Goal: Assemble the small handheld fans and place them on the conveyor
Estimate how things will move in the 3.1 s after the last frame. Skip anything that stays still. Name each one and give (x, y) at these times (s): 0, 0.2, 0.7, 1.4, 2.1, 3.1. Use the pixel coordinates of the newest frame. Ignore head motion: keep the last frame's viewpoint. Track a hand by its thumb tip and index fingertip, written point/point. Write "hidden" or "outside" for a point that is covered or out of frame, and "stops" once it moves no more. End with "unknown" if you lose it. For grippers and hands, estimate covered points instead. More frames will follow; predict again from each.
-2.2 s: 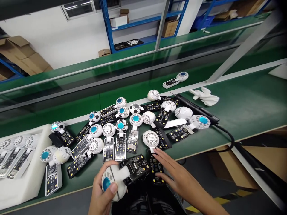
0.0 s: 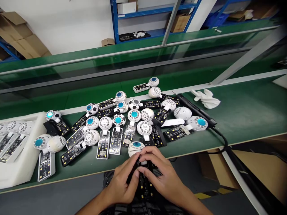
white-headed fan with black handle and blue center: (139, 164) (139, 166) (140, 171) (142, 168) (143, 167) (141, 163)
left hand: (136, 174)/(139, 153) (138, 177)/(138, 154) (139, 174)/(141, 157) (144, 169)/(146, 160) (143, 160)/(145, 154) (135, 158)/(140, 153)
right hand: (141, 166)/(139, 161) (141, 166)/(137, 163) (140, 165)/(143, 173) (145, 162)/(148, 172) (144, 166)/(147, 173) (138, 177)/(147, 169)

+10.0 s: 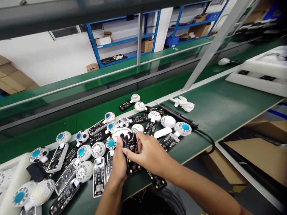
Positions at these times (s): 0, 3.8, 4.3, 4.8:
white-headed fan with black handle and blue center: (126, 145) hidden hidden (119, 137)
white-headed fan with black circuit-board handle: (130, 102) (177, 103) (184, 113) (184, 113)
right hand: (125, 149)/(137, 148) (180, 101)/(181, 100) unknown

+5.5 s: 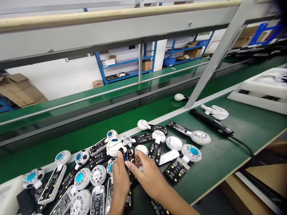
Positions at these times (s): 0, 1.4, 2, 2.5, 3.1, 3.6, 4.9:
white-headed fan with black handle and blue center: (120, 155) (108, 162) (110, 165) (108, 164) (106, 163) (78, 157) outside
white-headed fan with black handle and blue battery: (183, 98) (183, 98) (183, 98) (183, 98) (183, 98) (183, 98) (128, 177)
left hand: (120, 152)/(128, 164) (110, 159)/(124, 162) (110, 167)/(103, 156) (101, 176)/(98, 163) (96, 174)/(98, 164) (79, 156)/(70, 148) (124, 180)/(124, 165)
right hand: (128, 162)/(134, 165) (120, 155)/(126, 158) (115, 173)/(106, 168) (107, 171)/(105, 174) (107, 176)/(103, 168) (155, 136)/(153, 135) (129, 198)/(129, 166)

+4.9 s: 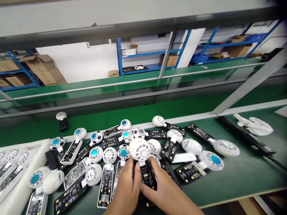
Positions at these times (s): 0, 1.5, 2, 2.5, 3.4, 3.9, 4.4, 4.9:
white-headed fan with black handle and blue battery: (143, 162) hidden (149, 168) (145, 164) (135, 157) (132, 155) stops

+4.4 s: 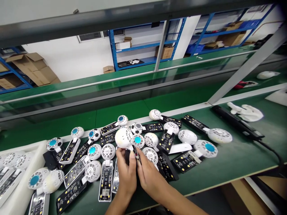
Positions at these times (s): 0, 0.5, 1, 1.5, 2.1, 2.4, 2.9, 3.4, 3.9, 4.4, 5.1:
white-headed fan with black handle and blue battery: (127, 148) (126, 149) (125, 152) (125, 149) (125, 149) (134, 149) (132, 149) (132, 149) (133, 150) (105, 110) (78, 119)
left hand: (130, 150)/(128, 147) (129, 149)/(133, 149) (130, 150)/(129, 148) (126, 148)/(129, 146) (124, 149)/(127, 147) (128, 147)/(127, 143) (125, 159)/(123, 148) (123, 158)/(123, 149) (140, 165)/(125, 145) (103, 117)/(98, 108) (115, 122)/(112, 123)
right hand: (137, 163)/(132, 147) (139, 164)/(132, 149) (141, 158)/(135, 143) (139, 164)/(138, 152) (135, 167)/(136, 150) (131, 154)/(131, 150) (130, 153)/(126, 152) (131, 150)/(130, 156) (148, 139)/(134, 136) (170, 141)/(164, 149) (159, 151)/(159, 159)

